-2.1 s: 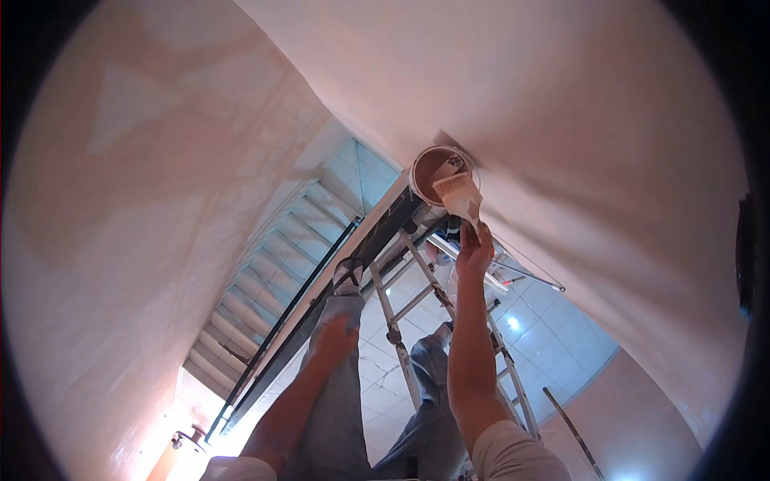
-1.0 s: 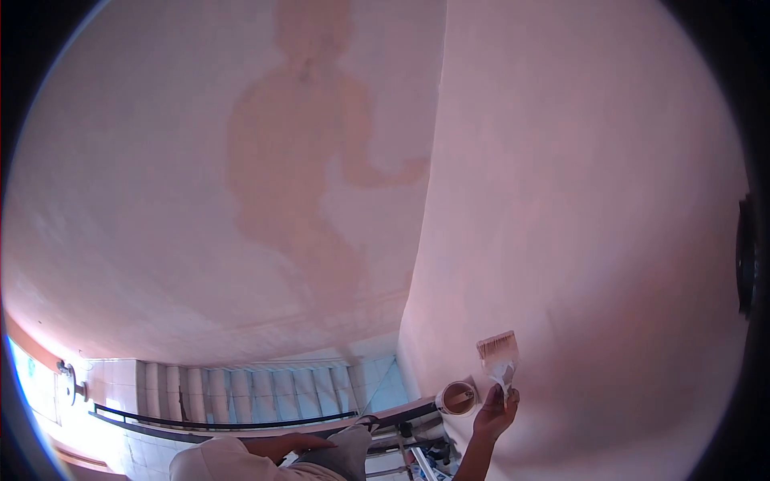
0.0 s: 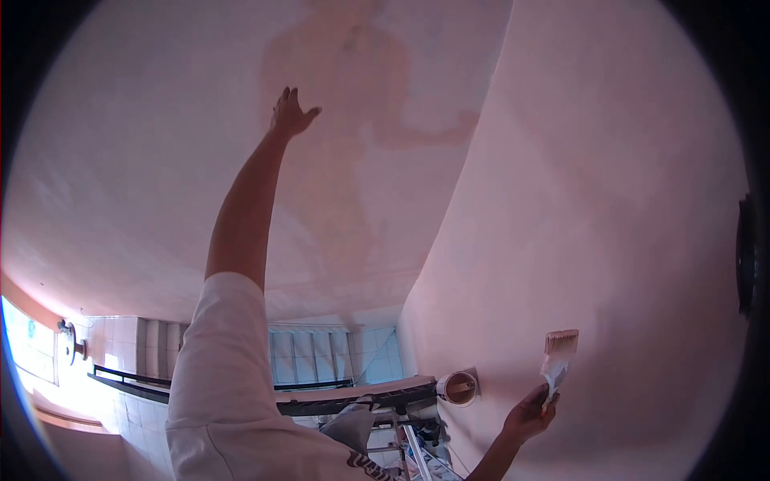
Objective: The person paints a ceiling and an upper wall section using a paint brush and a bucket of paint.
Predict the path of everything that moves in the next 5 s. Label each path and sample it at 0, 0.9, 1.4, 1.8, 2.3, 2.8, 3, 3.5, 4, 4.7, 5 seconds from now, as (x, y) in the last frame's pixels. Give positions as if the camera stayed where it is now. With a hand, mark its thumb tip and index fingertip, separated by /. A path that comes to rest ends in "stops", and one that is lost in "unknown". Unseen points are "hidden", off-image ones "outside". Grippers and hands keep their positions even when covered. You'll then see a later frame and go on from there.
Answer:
wide paint brush with white handle: (557, 362) (557, 362) (558, 360) (559, 360) (576, 338) (587, 326) (586, 328) (601, 321) (497, 333) (548, 308) (511, 323)
left hand: (319, 110)/(293, 88) (314, 47)/(298, 15) (309, 54)/(304, 14) (312, 109)/(307, 56) (355, 244)/(353, 216) (351, 244)/(345, 213) (347, 246)/(340, 217) (386, 294)/(390, 281) (382, 299)/(384, 289) (384, 287)/(389, 273) (390, 291)/(397, 278)
right hand: (556, 401)/(555, 391) (558, 402)/(557, 392) (561, 402)/(560, 393) (562, 399)/(563, 389) (577, 365)/(579, 351) (587, 355)/(589, 339) (586, 356)/(587, 340) (597, 342)/(600, 328) (517, 339)/(515, 333) (556, 323)/(557, 316) (528, 325)/(526, 322)

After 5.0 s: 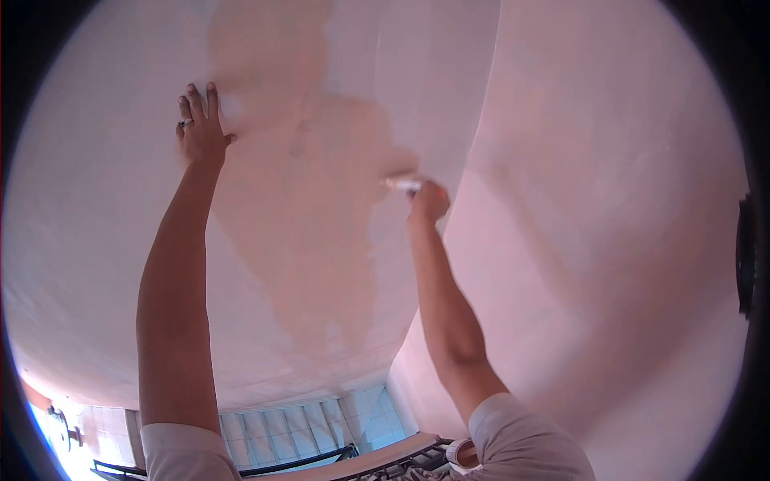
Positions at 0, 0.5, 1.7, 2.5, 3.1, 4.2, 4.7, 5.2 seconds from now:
wide paint brush with white handle: (405, 184) hidden (454, 191) (457, 214) (502, 124) (451, 246) (473, 97) (442, 114)

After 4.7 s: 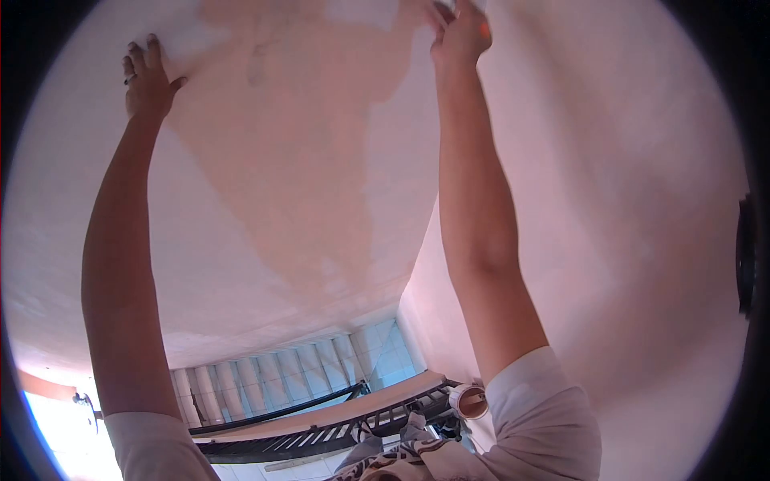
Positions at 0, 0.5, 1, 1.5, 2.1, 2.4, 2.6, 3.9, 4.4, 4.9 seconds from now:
wide paint brush with white handle: (448, 4) (416, 24) hidden outside outside outside outside hidden hidden outside
left hand: (183, 67)/(156, 30) (211, 62)/(183, 12) (241, 25)/outside (251, 27)/outside (248, 27)/outside (249, 28)/outside (248, 27)/outside stops
right hand: (460, 6)/(460, 4) (447, 16)/(444, 19) unknown

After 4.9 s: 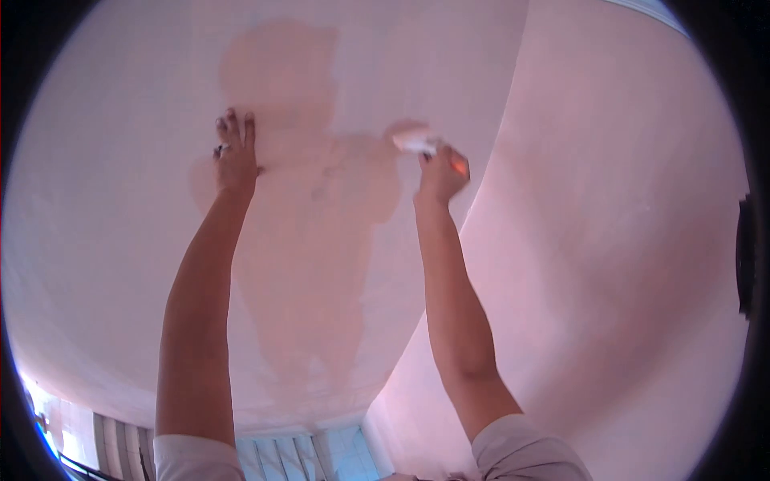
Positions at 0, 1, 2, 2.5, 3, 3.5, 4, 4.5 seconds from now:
wide paint brush with white handle: (417, 143) (342, 244) (357, 252) (363, 256) (387, 171) (388, 222) (372, 295) (384, 213)
right hand: (445, 144)/(443, 146) (361, 236)/(358, 237) (421, 81)/(424, 81) (382, 245)/(381, 243) (407, 182)/(407, 179) (407, 228)/(406, 225) (386, 287)/(386, 286) (403, 228)/(402, 224)

